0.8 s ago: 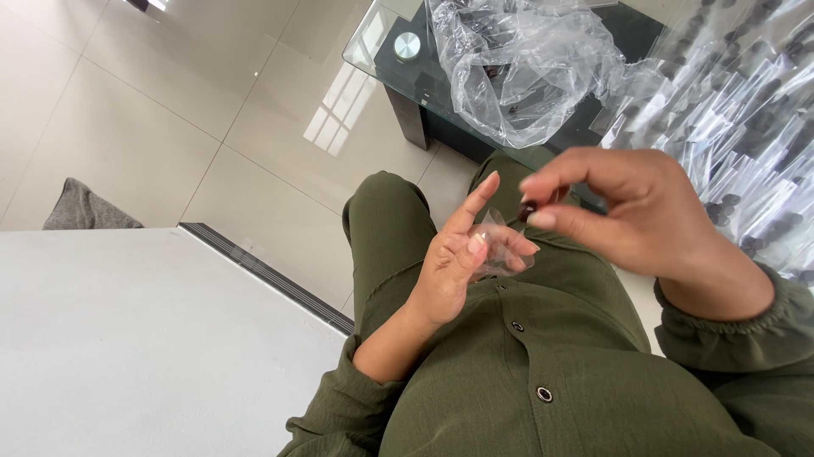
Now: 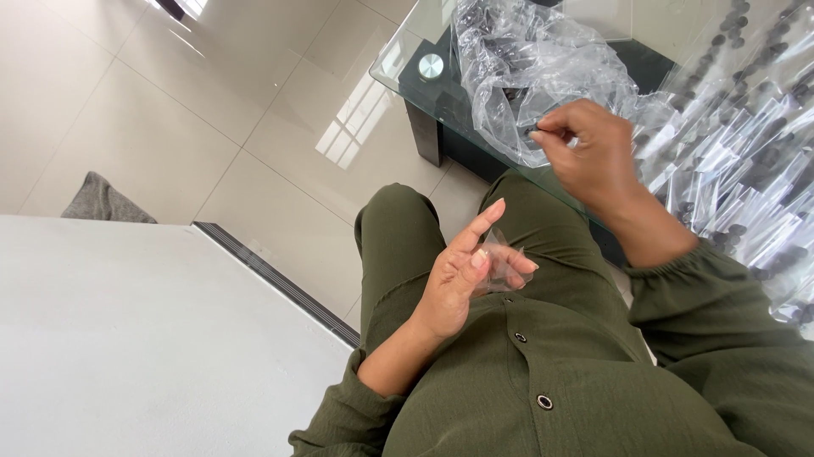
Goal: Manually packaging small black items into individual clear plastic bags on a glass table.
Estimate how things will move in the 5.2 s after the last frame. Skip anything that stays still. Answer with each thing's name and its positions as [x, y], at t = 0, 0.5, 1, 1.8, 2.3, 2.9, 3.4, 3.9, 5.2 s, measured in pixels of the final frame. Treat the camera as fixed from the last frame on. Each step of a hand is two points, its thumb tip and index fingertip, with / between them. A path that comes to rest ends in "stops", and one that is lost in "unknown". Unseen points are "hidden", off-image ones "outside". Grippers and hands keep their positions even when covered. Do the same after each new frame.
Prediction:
small clear plastic bag: [501, 264] [473, 268] [474, 269] [471, 277] [471, 274] [499, 260] [529, 274] [526, 277] [547, 184]
left hand: [483, 253]/[498, 204] [453, 256]/[469, 215] [457, 258]/[471, 217] [451, 261]/[467, 221] [448, 261]/[466, 221] [475, 242]/[506, 208] [511, 247]/[558, 244] [495, 258]/[544, 244] [571, 193]/[549, 169]
right hand: [534, 133]/[539, 124] [524, 101]/[525, 112] [507, 106]/[529, 131] [514, 103]/[519, 126] [536, 122]/[523, 125] [551, 131]/[542, 127] [542, 255]/[528, 253] [543, 117]/[527, 100] [577, 195]/[578, 187]

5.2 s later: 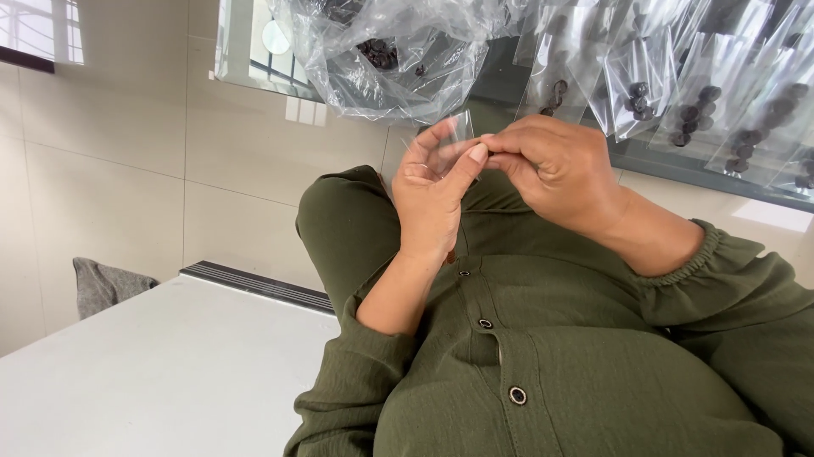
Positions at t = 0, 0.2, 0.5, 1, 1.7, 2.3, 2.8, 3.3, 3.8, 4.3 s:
small clear plastic bag: [453, 146] [454, 154] [459, 167] [468, 206] [503, 263] [503, 265] [450, 219] [466, 192] [535, 144] [607, 120]
small black round piece: hidden hidden [476, 199] hidden hidden hidden [486, 240] [494, 228] [554, 190] [618, 162]
small black round piece: hidden hidden [485, 166] hidden hidden hidden [468, 232] [482, 217] [551, 176] [621, 151]
small black round piece: hidden hidden [504, 152] [505, 191] [517, 248] [487, 232] [463, 219] [474, 205] [548, 161] [626, 139]
left hand: [480, 150]/[452, 123] [477, 159]/[456, 140] [478, 166]/[465, 145] [496, 219]/[485, 178] [525, 291]/[541, 243] [503, 263]/[540, 232] [430, 212]/[466, 172] [457, 207]/[467, 171] [531, 160]/[533, 121] [607, 137]/[596, 96]
right hand: [488, 150]/[485, 141] [489, 160]/[489, 151] [510, 154]/[494, 146] [507, 198]/[505, 181] [555, 238]/[519, 239] [509, 233]/[492, 233] [507, 224]/[492, 216] [505, 219]/[509, 223] [564, 197]/[567, 181] [633, 161]/[637, 145]

